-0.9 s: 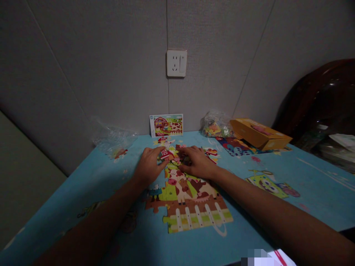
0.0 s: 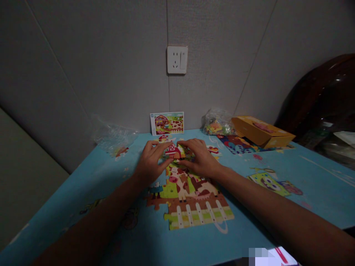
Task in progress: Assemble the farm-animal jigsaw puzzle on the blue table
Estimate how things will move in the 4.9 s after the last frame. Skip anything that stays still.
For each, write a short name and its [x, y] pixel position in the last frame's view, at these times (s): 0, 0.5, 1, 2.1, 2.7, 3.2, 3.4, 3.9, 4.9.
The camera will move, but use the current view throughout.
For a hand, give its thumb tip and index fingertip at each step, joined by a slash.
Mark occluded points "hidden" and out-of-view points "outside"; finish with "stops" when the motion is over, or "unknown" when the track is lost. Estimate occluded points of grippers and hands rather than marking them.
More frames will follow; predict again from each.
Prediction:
red barn puzzle piece: [174, 151] [167, 161] [157, 174] [170, 167] [163, 163] [161, 165] [159, 163] [162, 156] [179, 168]
left hand: [172, 158]/[172, 144] [167, 159]/[171, 151] [162, 169]/[159, 172] [170, 160]/[171, 156] [163, 162]/[167, 161] [164, 163]/[166, 164] [161, 157]/[164, 156] [161, 154]/[161, 146] [173, 172]/[178, 169]
right hand: [178, 162]/[177, 144] [171, 176]/[169, 154] [180, 163]/[177, 150] [177, 161]/[183, 169] [179, 158]/[186, 167] [182, 157]/[185, 164] [188, 152]/[186, 153] [180, 161]/[179, 153] [199, 176]/[198, 165]

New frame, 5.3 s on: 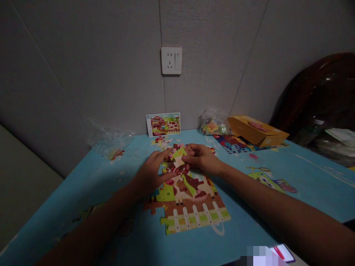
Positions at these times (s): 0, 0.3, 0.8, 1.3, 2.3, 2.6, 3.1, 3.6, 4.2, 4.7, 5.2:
green and cream puzzle piece: [179, 157] [176, 161] [175, 161] [176, 165] [176, 164] hidden hidden hidden hidden hidden hidden
left hand: [174, 173]/[174, 151] [172, 169]/[173, 153] [168, 165]/[169, 151] [170, 173]/[173, 157] [162, 164]/[169, 166] [171, 178]/[176, 165] [169, 172]/[173, 163] [163, 154]/[161, 150] [157, 176]/[150, 178] [157, 178]/[161, 166] [158, 184]/[161, 176]
right hand: [181, 160]/[188, 156] [178, 162]/[187, 164] [193, 171]/[194, 166] [191, 158]/[193, 159] [183, 166]/[179, 153] [185, 162]/[181, 153] [191, 160]/[187, 149] [194, 148]/[194, 149] [178, 170]/[173, 168] stops

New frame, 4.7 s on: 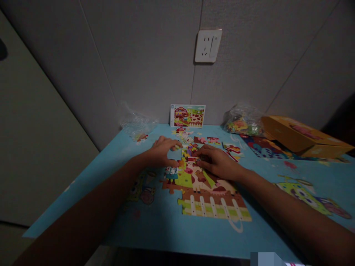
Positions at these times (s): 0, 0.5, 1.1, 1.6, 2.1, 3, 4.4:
purple patterned puzzle piece: [191, 150] [191, 150] [191, 150] [193, 151] [187, 144] [187, 150] hidden
left hand: [176, 164]/[181, 155] [176, 170]/[179, 163] [182, 167]/[183, 148] [187, 163]/[187, 153] [182, 141]/[181, 144] [183, 147]/[186, 147] [169, 142]/[171, 140]
right hand: [197, 162]/[193, 158] [198, 163]/[192, 156] [197, 156]/[194, 146] [195, 162]/[193, 145] [197, 151]/[196, 148] [210, 143]/[212, 144] [203, 152]/[203, 143]

